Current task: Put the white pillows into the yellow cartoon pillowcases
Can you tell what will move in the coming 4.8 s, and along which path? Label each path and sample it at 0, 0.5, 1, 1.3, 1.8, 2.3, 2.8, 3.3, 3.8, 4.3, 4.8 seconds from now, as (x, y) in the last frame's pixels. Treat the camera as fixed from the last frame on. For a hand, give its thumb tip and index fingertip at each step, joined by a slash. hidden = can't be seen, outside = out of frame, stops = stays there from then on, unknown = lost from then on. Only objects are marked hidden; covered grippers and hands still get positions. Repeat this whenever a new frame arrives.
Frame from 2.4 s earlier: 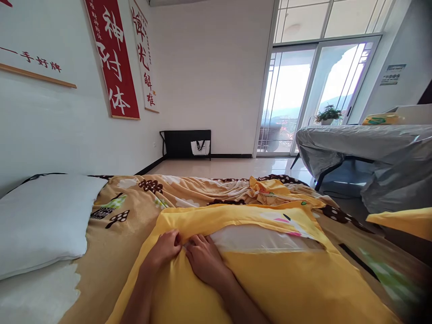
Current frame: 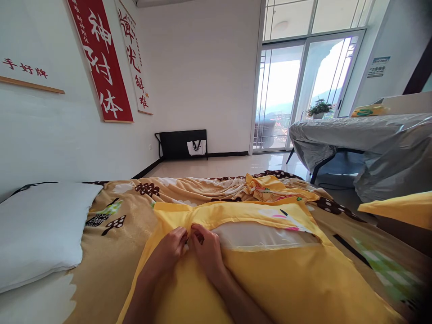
left hand: (186, 235)/(186, 245) (187, 235)/(189, 243) (185, 235)/(186, 243) (184, 235)/(184, 245) (184, 235)/(185, 244) (184, 236)/(186, 244) (184, 236)/(189, 239) (184, 236)/(185, 243) (180, 236)/(180, 244) (171, 233)/(169, 240) (169, 233)/(167, 240)
right hand: (193, 236)/(187, 232) (192, 245)/(183, 236) (191, 241)/(183, 239) (192, 242)/(188, 244) (190, 242)/(187, 243) (191, 240)/(188, 244) (190, 241)/(187, 245) (189, 238)/(187, 242) (189, 241)/(185, 245) (193, 239)/(189, 244) (195, 238)/(193, 245)

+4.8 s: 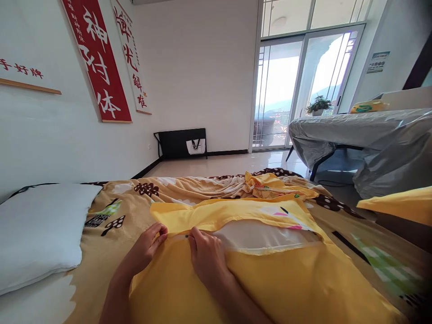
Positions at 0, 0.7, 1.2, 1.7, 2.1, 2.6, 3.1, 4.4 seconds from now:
pillow in yellow cartoon pillowcase: (243, 264) (241, 263) (238, 263) (238, 259) (248, 255) (262, 259) (257, 258) (251, 264)
left hand: (168, 233)/(166, 240) (166, 234)/(164, 241) (166, 235)/(164, 242) (165, 235)/(163, 243) (168, 230)/(166, 235) (255, 224)/(266, 221) (269, 231)/(270, 232) (265, 233)/(265, 240)
right hand: (193, 238)/(191, 245) (205, 236)/(202, 242) (224, 237)/(222, 242) (265, 233)/(264, 240) (280, 232)/(278, 240) (284, 231)/(280, 237) (283, 230)/(280, 236) (319, 236)/(318, 243)

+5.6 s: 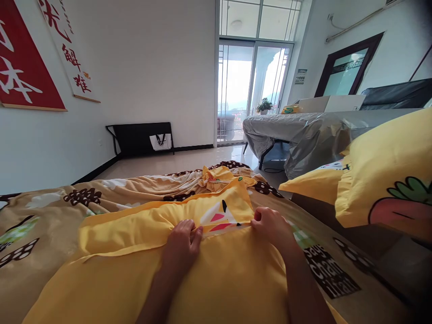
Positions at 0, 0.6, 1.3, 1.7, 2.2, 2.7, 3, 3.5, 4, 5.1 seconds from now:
left hand: (199, 226)/(196, 237) (199, 227)/(197, 236) (200, 228)/(198, 237) (197, 225)/(195, 236) (190, 230)/(194, 234) (155, 240)/(159, 241) (143, 245)/(147, 246) (188, 229)/(187, 213) (192, 239)/(194, 225) (148, 226)/(142, 221)
right hand: (255, 220)/(256, 224) (251, 226)/(250, 229) (251, 222)/(253, 225) (249, 218)/(250, 223) (230, 225)/(222, 227) (247, 223)/(242, 225) (250, 223)/(246, 225) (198, 247)/(193, 217) (206, 233)/(206, 217) (232, 214)/(236, 209)

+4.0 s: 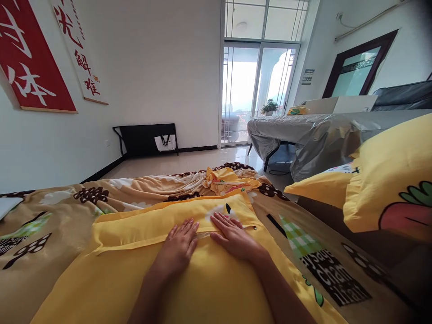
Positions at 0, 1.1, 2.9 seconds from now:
left hand: (196, 239)/(198, 224) (154, 225)/(148, 219) (88, 250)/(82, 258)
right hand: (211, 233)/(210, 217) (237, 216)/(240, 210) (241, 216)/(247, 221)

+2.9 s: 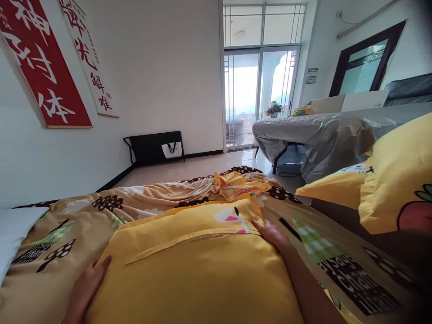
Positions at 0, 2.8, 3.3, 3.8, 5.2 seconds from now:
pillow in yellow cartoon pillowcase: (197, 267) (199, 290) (193, 288) (193, 308) (192, 264)
right hand: (253, 220)/(260, 225) outside (333, 298)/(333, 307) (290, 242)/(289, 236) (247, 215)/(247, 214)

